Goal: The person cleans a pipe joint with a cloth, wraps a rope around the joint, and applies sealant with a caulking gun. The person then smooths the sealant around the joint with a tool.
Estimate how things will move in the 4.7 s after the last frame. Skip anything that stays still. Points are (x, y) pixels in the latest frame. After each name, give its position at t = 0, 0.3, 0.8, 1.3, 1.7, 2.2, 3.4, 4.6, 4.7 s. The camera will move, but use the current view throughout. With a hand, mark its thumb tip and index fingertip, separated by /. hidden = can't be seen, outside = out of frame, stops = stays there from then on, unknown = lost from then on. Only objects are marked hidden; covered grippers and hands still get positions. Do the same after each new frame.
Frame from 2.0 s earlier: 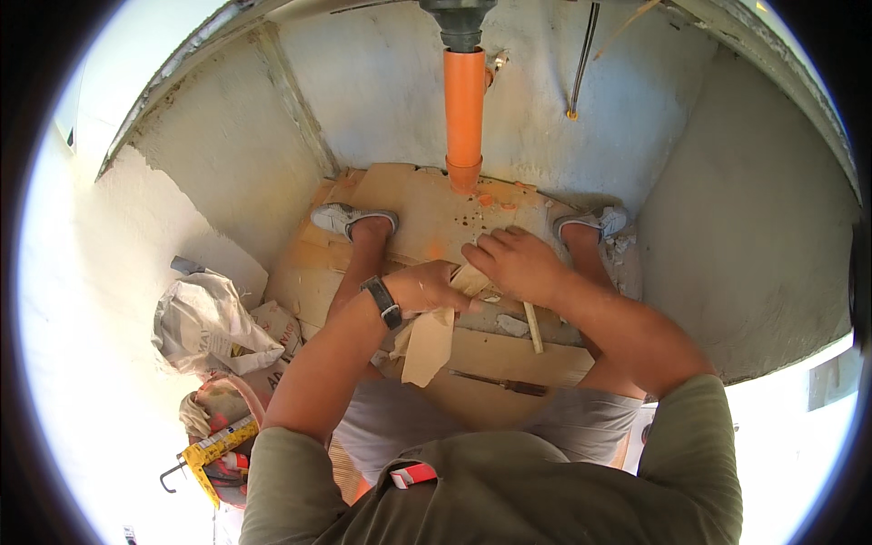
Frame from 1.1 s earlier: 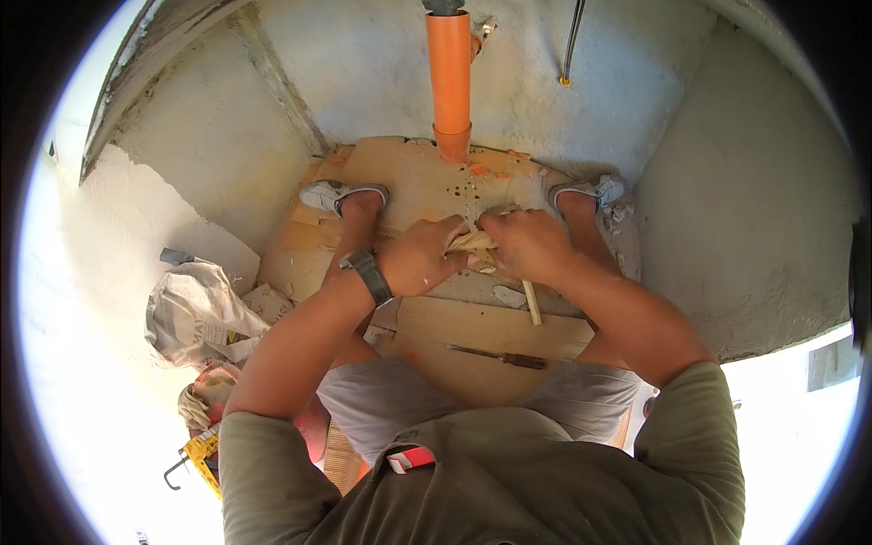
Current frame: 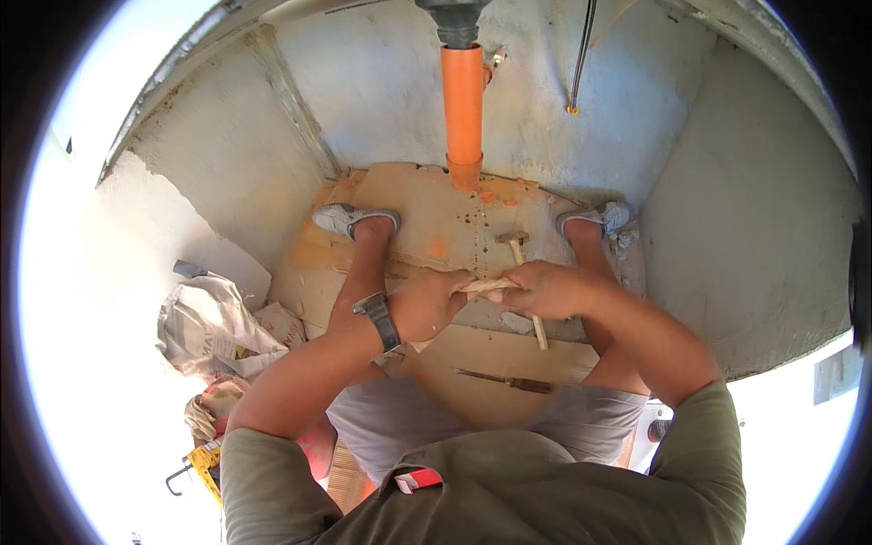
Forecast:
twisted brown paper strip: (484, 286) (468, 288) (494, 281) (475, 278) (486, 311) (469, 285) (480, 260) (487, 43) (488, 45)
left hand: (471, 298)/(469, 286) (472, 313)/(471, 313) (462, 288)/(467, 266) (466, 300)/(468, 294) (453, 302)/(463, 283) (453, 303)/(457, 303) (441, 270)/(446, 250) (427, 49)/(428, 42) (427, 46)/(428, 40)
right hand: (496, 302)/(503, 296) (502, 286)/(483, 258) (503, 288)/(508, 287) (501, 290)/(494, 272) (487, 311)/(479, 318) (506, 293)/(496, 268) (523, 259)/(519, 269) (491, 43)/(496, 44) (492, 45)/(496, 45)

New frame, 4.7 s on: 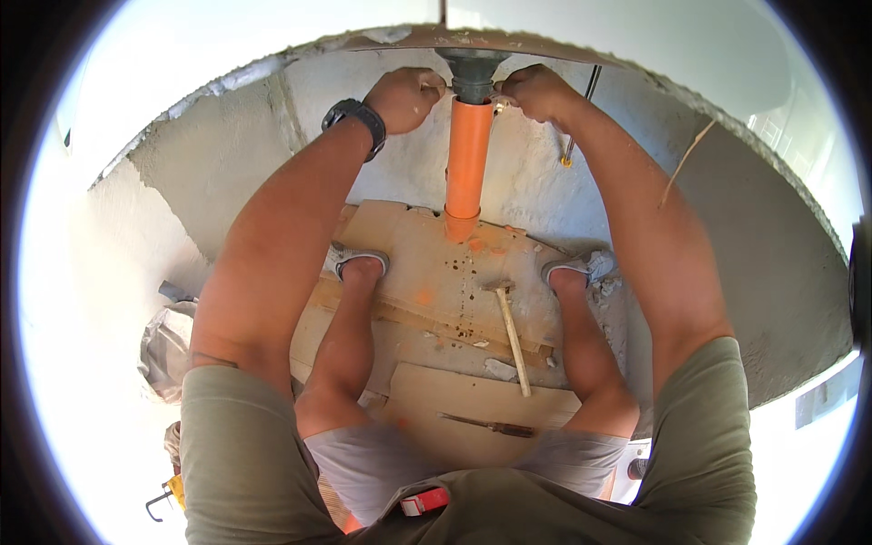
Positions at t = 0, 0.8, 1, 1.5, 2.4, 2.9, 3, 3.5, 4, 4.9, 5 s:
twisted brown paper strip: (495, 95) (442, 93) (441, 96) (445, 92) (443, 88) (454, 95) (454, 94) (446, 92) (438, 92) (425, 88) (426, 89)
left hand: (436, 91)/(437, 84) (452, 106)/(450, 93) (452, 116)/(444, 92) (488, 129)/(476, 110) (491, 124)/(478, 107) (489, 124)/(482, 107) (488, 123)/(482, 107) (475, 111)/(474, 97) (439, 96)/(457, 90) (449, 94)/(457, 91) (448, 97)/(458, 92)
right hand: (498, 95)/(501, 94) (490, 124)/(494, 94) (494, 124)/(493, 95) (496, 102)/(500, 95) (495, 98)/(494, 105) (491, 102)/(495, 95) (491, 100)/(495, 94) (478, 98)/(473, 85) (466, 106)/(465, 94) (471, 113)/(468, 99) (467, 114)/(467, 100)

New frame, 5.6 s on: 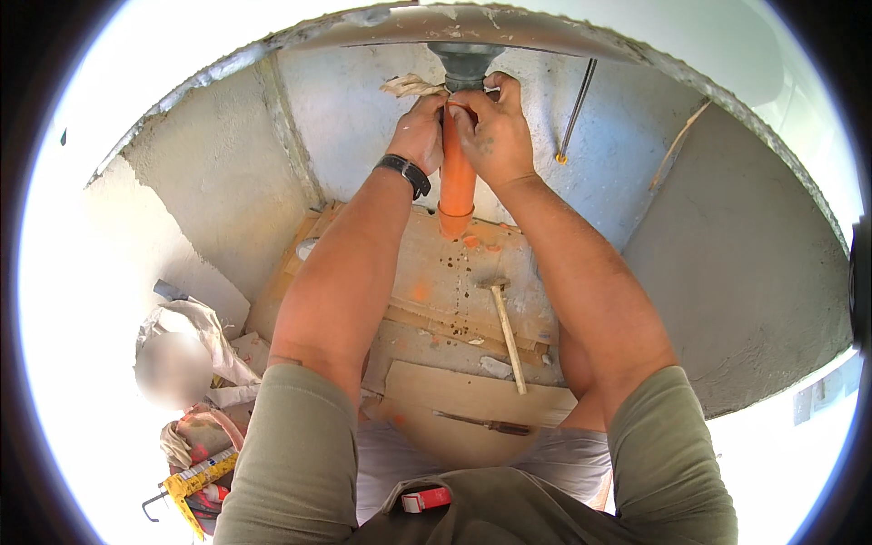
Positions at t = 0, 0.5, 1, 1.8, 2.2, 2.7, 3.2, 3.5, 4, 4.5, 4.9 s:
twisted brown paper strip: (422, 87) (441, 92) (425, 83) (426, 84) (431, 88) (436, 86) (436, 88) (437, 88) (433, 88) (429, 89) (425, 81)
left hand: (439, 92)/(453, 93) (445, 91)/(458, 94) (447, 96)/(452, 97) (460, 98)/(459, 95) (469, 107)/(455, 91) (475, 117)/(455, 99) (477, 120)/(447, 92) (475, 120)/(444, 89) (461, 111)/(448, 97) (428, 85)/(425, 80) (433, 80)/(431, 81)
right hand: (458, 112)/(457, 102) (478, 94)/(477, 95) (471, 91)/(464, 94) (476, 89)/(461, 95) (474, 97)/(466, 98) (461, 109)/(474, 93) (472, 104)/(474, 103) (473, 106)/(473, 106) (466, 115)/(483, 96) (450, 128)/(473, 110) (457, 128)/(475, 112)

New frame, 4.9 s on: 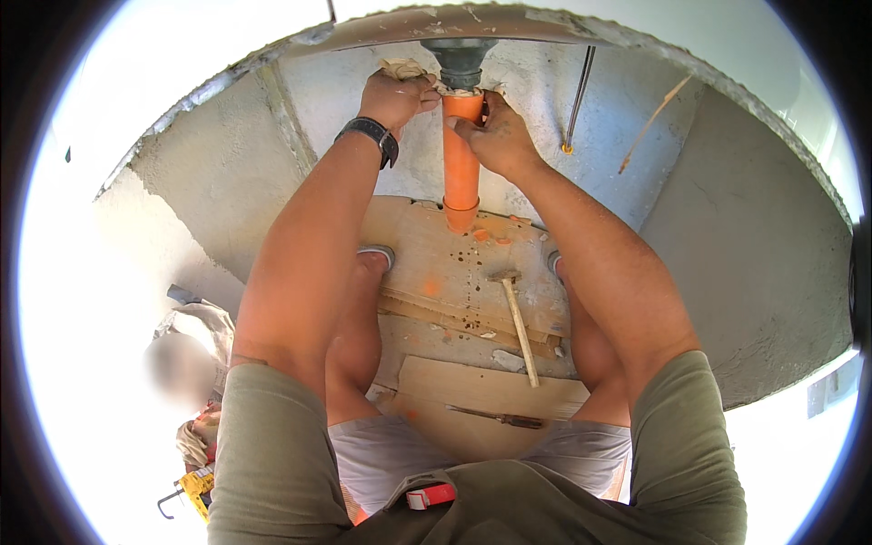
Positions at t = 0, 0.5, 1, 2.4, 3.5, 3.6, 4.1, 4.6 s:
twisted brown paper strip: (422, 78) (423, 73) (420, 58) (438, 307) (453, 319) (454, 324) (449, 324) (458, 319)
left hand: (430, 76)/(429, 77) (423, 72)/(424, 69) (432, 63)/(427, 57) (415, 294)/(420, 296) (447, 293)/(450, 309) (453, 301)/(448, 311) (449, 293)/(446, 305) (460, 323)/(457, 308)
right hand: (457, 123)/(475, 106) (455, 124)/(483, 100) (458, 128)/(484, 103) (460, 311)/(465, 303) (461, 317)/(469, 307) (464, 326)/(473, 321) (460, 331)/(465, 317) (475, 331)/(479, 329)

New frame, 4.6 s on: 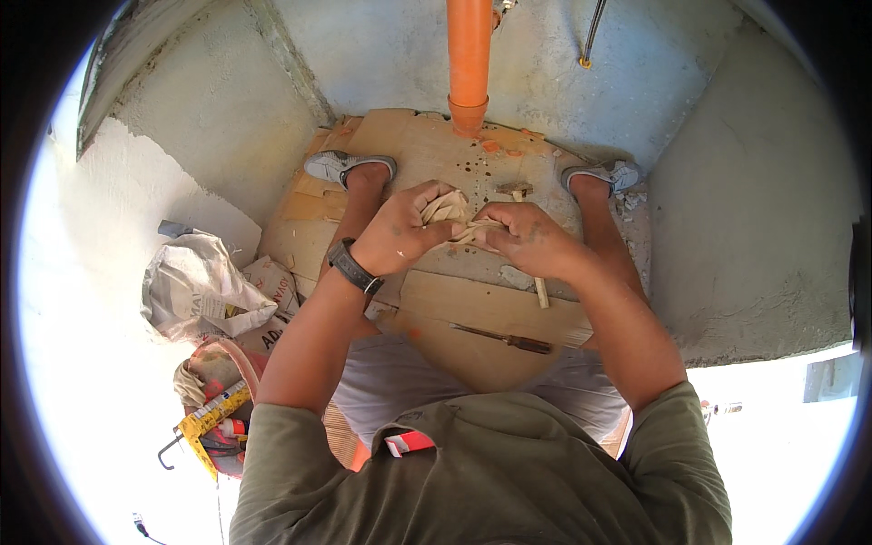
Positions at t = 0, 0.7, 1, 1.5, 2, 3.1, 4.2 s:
twisted brown paper strip: (463, 223) (464, 219) (469, 226) (510, 200) (493, 210) (472, 220) (502, 244)
left hand: (465, 226)/(462, 211) (462, 238)/(459, 229) (463, 233)/(460, 235) (406, 183)/(412, 189) (304, 209)/(262, 204) (450, 208)/(466, 216) (455, 249)/(476, 228)
right hand: (482, 237)/(487, 237) (478, 231)/(480, 224) (478, 239)/(481, 229) (511, 199)/(509, 184) (478, 223)/(487, 177) (508, 228)/(499, 202) (512, 233)/(498, 248)

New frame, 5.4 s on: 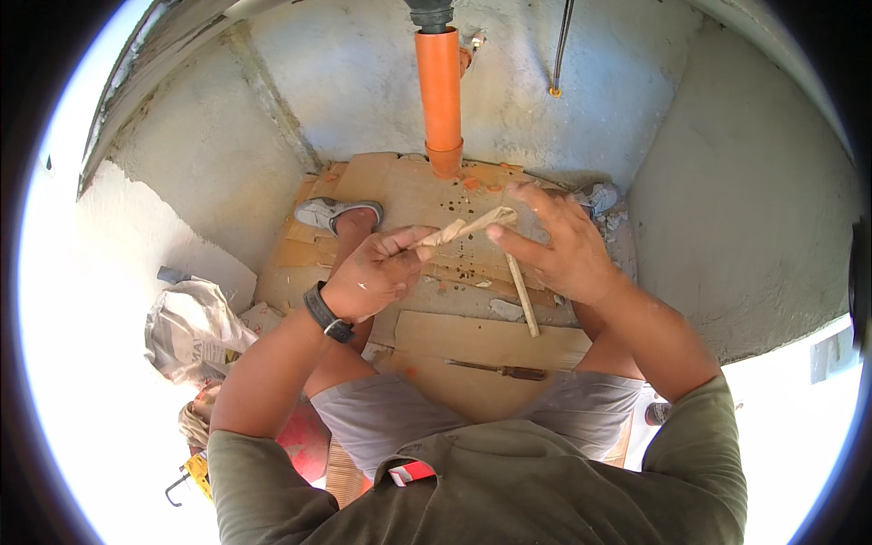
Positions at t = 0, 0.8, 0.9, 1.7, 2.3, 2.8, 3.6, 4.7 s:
twisted brown paper strip: (463, 229) (477, 248) (477, 247) (473, 92) (464, 26) (462, 31) (412, 28) (450, 29)
left hand: (427, 249)/(443, 240) (426, 253)/(451, 227) (428, 248)/(452, 223) (454, 92)/(443, 97) (418, 30)/(412, 23) (458, 57)/(416, 28) (457, 50)/(430, 27) (455, 51)/(425, 40)
right hand: (514, 244)/(502, 209) (509, 241)/(488, 243) (507, 240)/(487, 242) (505, 105)/(501, 89) (463, 25)/(460, 25) (457, 32)/(452, 32) (461, 32)/(459, 37) (466, 31)/(467, 35)

